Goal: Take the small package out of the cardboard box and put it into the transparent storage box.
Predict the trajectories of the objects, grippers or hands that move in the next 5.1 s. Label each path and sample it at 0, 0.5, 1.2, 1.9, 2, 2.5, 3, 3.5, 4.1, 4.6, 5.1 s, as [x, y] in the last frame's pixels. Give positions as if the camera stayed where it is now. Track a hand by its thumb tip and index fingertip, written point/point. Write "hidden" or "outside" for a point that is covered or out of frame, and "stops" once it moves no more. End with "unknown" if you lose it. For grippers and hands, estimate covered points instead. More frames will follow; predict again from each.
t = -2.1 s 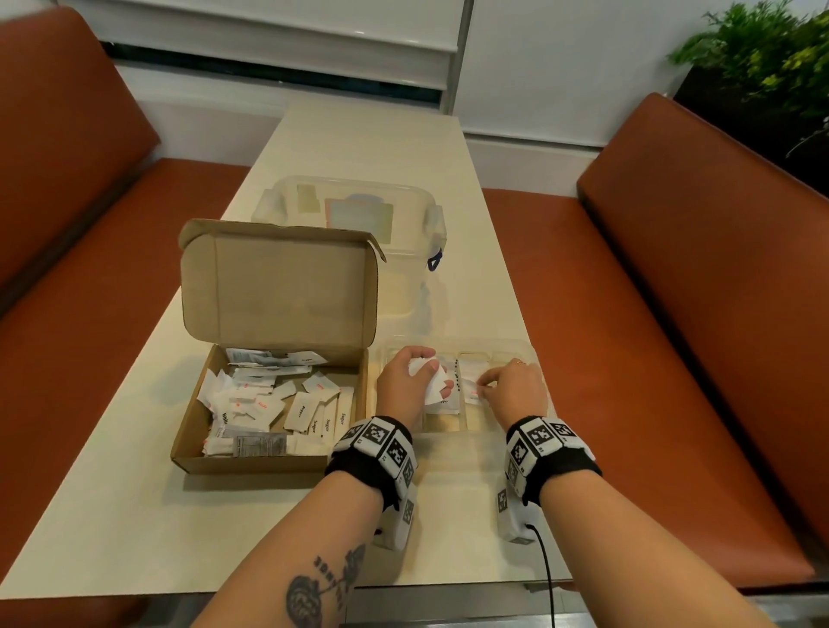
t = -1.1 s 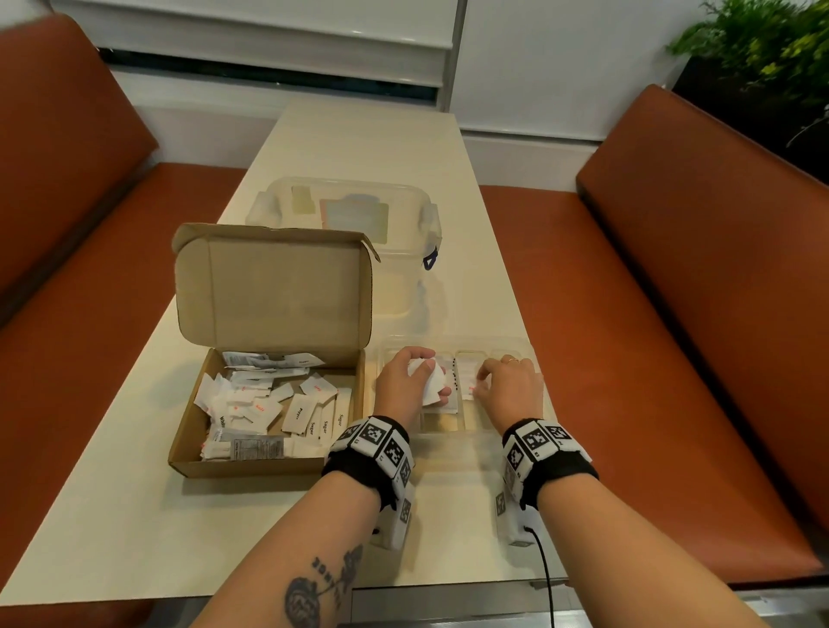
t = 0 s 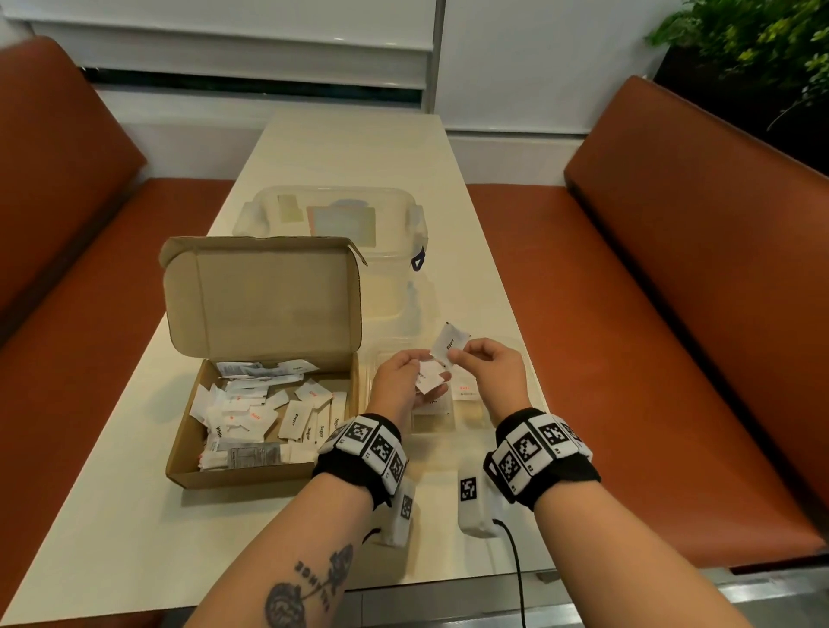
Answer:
bunch of small white packets: [429, 377] [423, 388] [405, 369] [407, 371] [410, 373] [413, 370] [416, 369] [404, 361] [407, 364] [416, 370] [421, 380]
small white packet with black print: [449, 343] [433, 365] [427, 399] [425, 398] [427, 397] [426, 406] [426, 406] hidden hidden hidden hidden
small white packet with black print: hidden hidden hidden hidden hidden hidden [418, 382] [433, 393] [425, 397] [427, 404] [427, 404]
left hand: [415, 361]/[434, 359] [423, 364]/[426, 367] [391, 348]/[403, 342] [393, 353]/[407, 346] [398, 353]/[412, 348] [398, 354]/[418, 349] [404, 365]/[421, 348] [393, 355]/[406, 341] [396, 355]/[406, 340] [412, 359]/[411, 341] [421, 365]/[431, 358]
right hand: [449, 353]/[457, 358] [441, 352]/[438, 346] [433, 392]/[437, 393] [431, 395]/[436, 391] [433, 395]/[437, 388] [412, 374]/[427, 362] [413, 377]/[431, 371] [443, 394]/[446, 393] [434, 403]/[438, 391] [434, 385]/[440, 374] [448, 366]/[451, 369]

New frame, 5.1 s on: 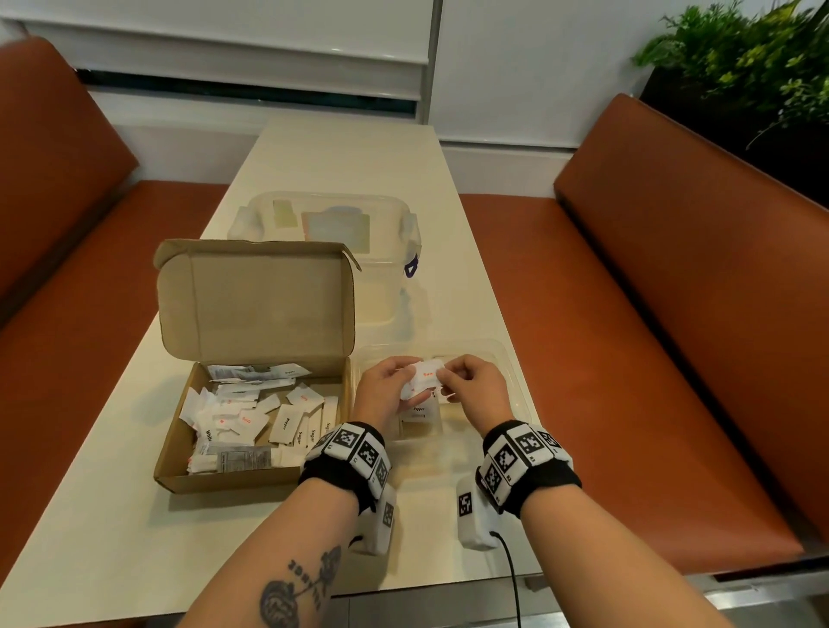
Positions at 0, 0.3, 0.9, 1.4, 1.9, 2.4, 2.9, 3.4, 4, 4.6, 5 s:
bunch of small white packets: [413, 385] [411, 381] [410, 379] [411, 378] [414, 378] [431, 381] [449, 382] stops
small white packet with red print: [427, 374] [442, 364] [448, 387] [447, 389] [446, 387] [453, 397] hidden hidden hidden hidden hidden
left hand: [413, 370]/[423, 363] [403, 376]/[417, 364] [399, 373]/[413, 360] [400, 372]/[415, 360] [404, 375]/[413, 356] [426, 369]/[427, 365] [437, 375]/[436, 369] [443, 387]/[446, 379] [440, 379]/[449, 379] [447, 392]/[446, 387] [443, 389]/[445, 386]
right hand: [440, 371]/[443, 375] [456, 367]/[459, 367] [472, 384]/[468, 387] [457, 396]/[452, 377] [454, 395]/[462, 375] [442, 369]/[442, 370] [462, 378]/[464, 376] [466, 387]/[471, 392] [469, 387]/[464, 386] [469, 394]/[462, 390] [466, 389]/[459, 391]

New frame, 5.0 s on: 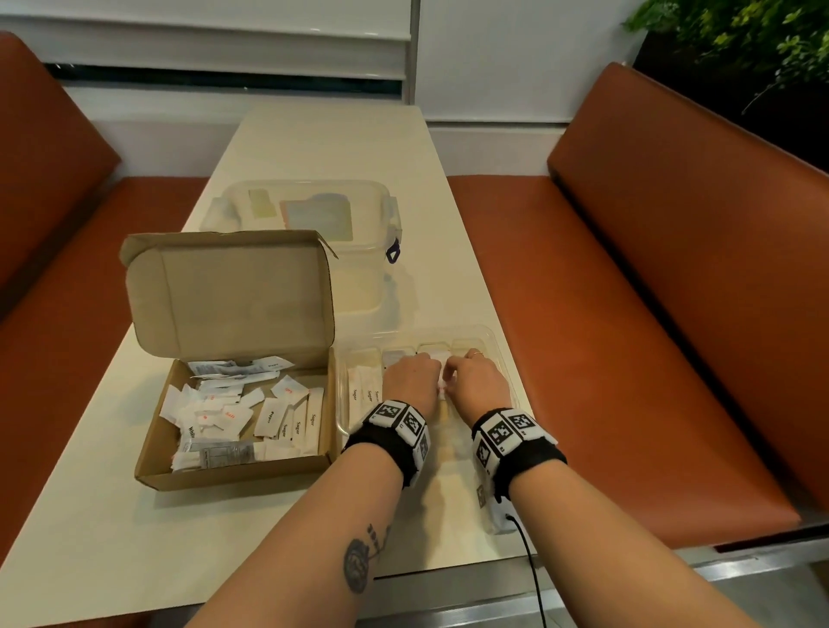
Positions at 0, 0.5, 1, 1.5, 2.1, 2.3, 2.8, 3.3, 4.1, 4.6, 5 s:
handful of white packets and sachets: hidden hidden hidden hidden hidden hidden [265, 371] [239, 348] [217, 342] [219, 348] [246, 345]
left hand: [430, 375]/[432, 372] [407, 354]/[407, 355] [264, 410]/[227, 383] [255, 436]/[235, 391] [252, 443]/[237, 418] [249, 428]/[245, 417] [251, 381]/[245, 361] [233, 353]/[235, 335] [215, 351]/[215, 339] [214, 359]/[212, 344] [238, 356]/[237, 329]
right hand: [453, 374]/[447, 377] [446, 378]/[447, 377] [277, 437]/[281, 427] [289, 437]/[285, 428] [291, 433]/[288, 434] [292, 434]/[288, 439] [275, 409]/[280, 414] [254, 453]/[260, 418] [275, 405]/[273, 408] [275, 417]/[265, 415] [272, 346]/[278, 341]

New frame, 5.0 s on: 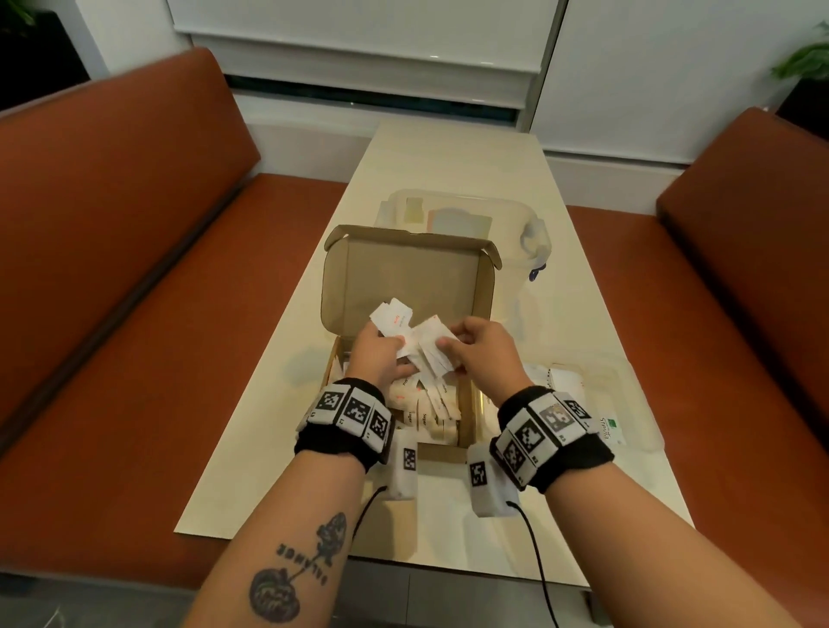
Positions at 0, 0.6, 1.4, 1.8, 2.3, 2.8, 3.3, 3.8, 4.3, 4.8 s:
handful of white packets and sachets: [409, 334] [446, 343] [446, 352] [438, 355] [465, 347] [476, 362] [494, 371] [495, 381] stops
small white packet with black print: hidden hidden hidden hidden hidden [493, 381] [534, 367] [528, 401] [530, 396] hidden
left hand: [398, 342]/[395, 319] [437, 355]/[440, 336] [426, 337]/[438, 333] [408, 352]/[410, 341] [448, 324]/[459, 326] [486, 366]/[479, 343] [509, 375]/[505, 355] [507, 379]/[498, 355] [507, 380]/[500, 358] [515, 380]/[503, 359]
right hand: [439, 338]/[442, 336] [466, 346]/[472, 339] [475, 361]/[473, 357] [474, 357]/[470, 353] [478, 346]/[491, 353] [494, 360]/[496, 366] [542, 364]/[544, 364] [533, 399]/[535, 399] [551, 403]/[542, 399] [539, 371]/[540, 379]

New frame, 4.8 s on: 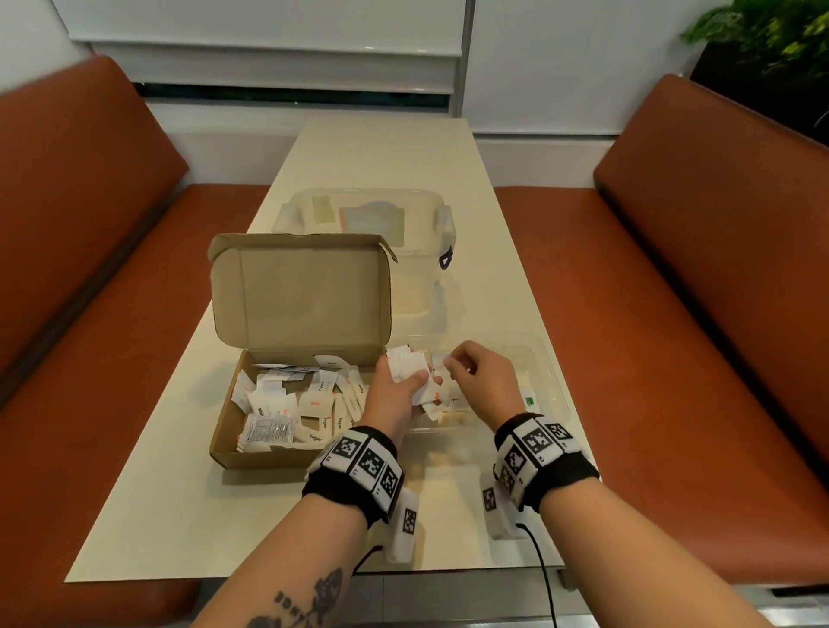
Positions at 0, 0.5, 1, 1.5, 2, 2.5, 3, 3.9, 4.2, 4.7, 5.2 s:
handful of white packets and sachets: [412, 373] [427, 373] [423, 369] [422, 369] [440, 366] [431, 368] [438, 366] [429, 368] stops
small white packet with red print: hidden [437, 377] [443, 367] [451, 361] [460, 360] [460, 370] [467, 366] [484, 381] stops
left hand: [424, 372]/[414, 352] [417, 362]/[429, 361] [434, 367]/[434, 354] [427, 365]/[431, 352] [458, 370]/[448, 348] [442, 369]/[436, 352] [455, 371]/[442, 347] [442, 367]/[424, 345] [442, 368]/[427, 347] stops
right hand: [447, 361]/[450, 368] [435, 391]/[443, 375] [451, 363]/[454, 373] [462, 358]/[461, 365] [462, 356]/[474, 362] [466, 363]/[478, 363] [479, 365]/[491, 361] [490, 390]/[494, 390] [486, 400]/[490, 387] [498, 382]/[495, 382] [498, 374]/[497, 376]

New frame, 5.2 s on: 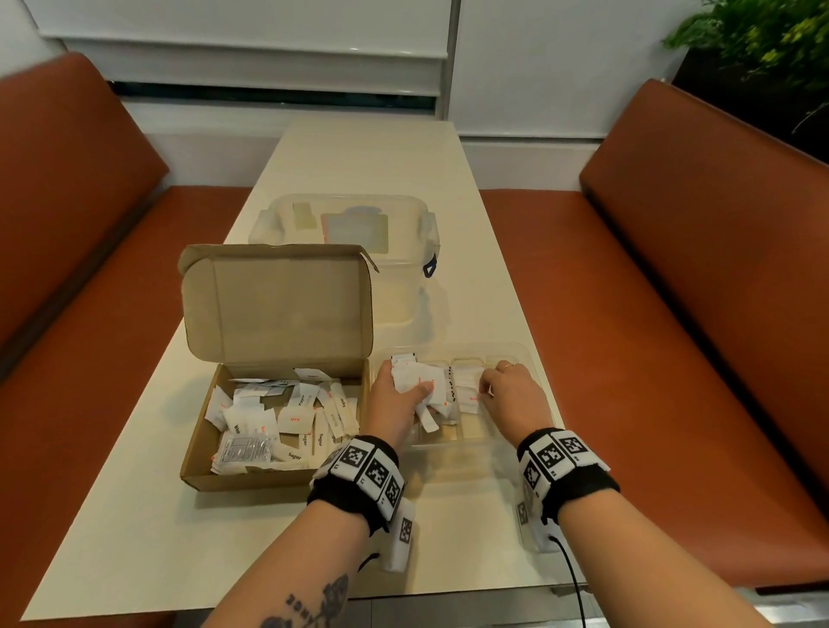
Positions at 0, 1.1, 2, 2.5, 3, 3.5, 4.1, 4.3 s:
small white packet with red print: hidden hidden hidden [441, 377] [445, 372] [451, 385] [466, 392] [465, 390]
right hand: [484, 385]/[483, 387] [476, 390]/[477, 388] [478, 396]/[480, 391] [443, 382]/[443, 368] [464, 365]/[466, 370] [447, 385]/[445, 369] [469, 396]/[474, 395] [468, 398]/[472, 396]

